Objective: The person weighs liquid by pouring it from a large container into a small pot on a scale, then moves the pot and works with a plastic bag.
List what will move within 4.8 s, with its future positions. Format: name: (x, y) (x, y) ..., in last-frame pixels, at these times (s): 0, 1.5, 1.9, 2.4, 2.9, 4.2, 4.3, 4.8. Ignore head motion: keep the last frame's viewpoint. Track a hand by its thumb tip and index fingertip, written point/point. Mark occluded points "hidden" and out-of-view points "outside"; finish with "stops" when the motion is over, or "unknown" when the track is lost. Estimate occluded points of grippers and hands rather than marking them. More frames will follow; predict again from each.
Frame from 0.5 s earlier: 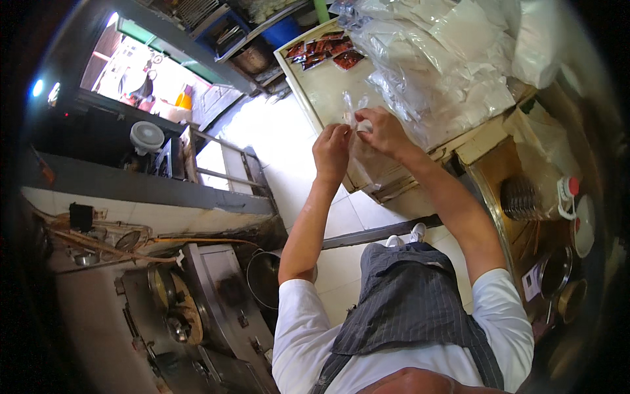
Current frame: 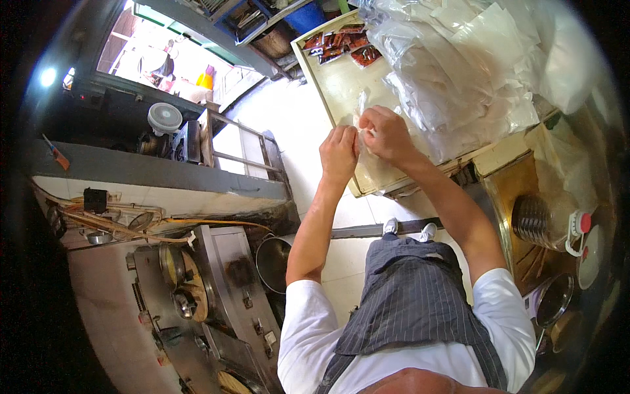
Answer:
small clear plastic bag: (371, 156) (384, 148) (387, 158) (387, 163) (374, 155) stops
left hand: (355, 137)/(354, 131) (368, 138)/(365, 133) (369, 129)/(368, 121) (378, 130)/(376, 125) (358, 121)/(362, 123) (369, 134)/(368, 128) stops
right hand: (365, 132)/(365, 125) (387, 130)/(383, 112) (387, 140)/(394, 116) (389, 139)/(403, 123) (387, 131)/(386, 113) (378, 129)/(383, 126) (377, 131)/(381, 124) (381, 133)/(381, 126)

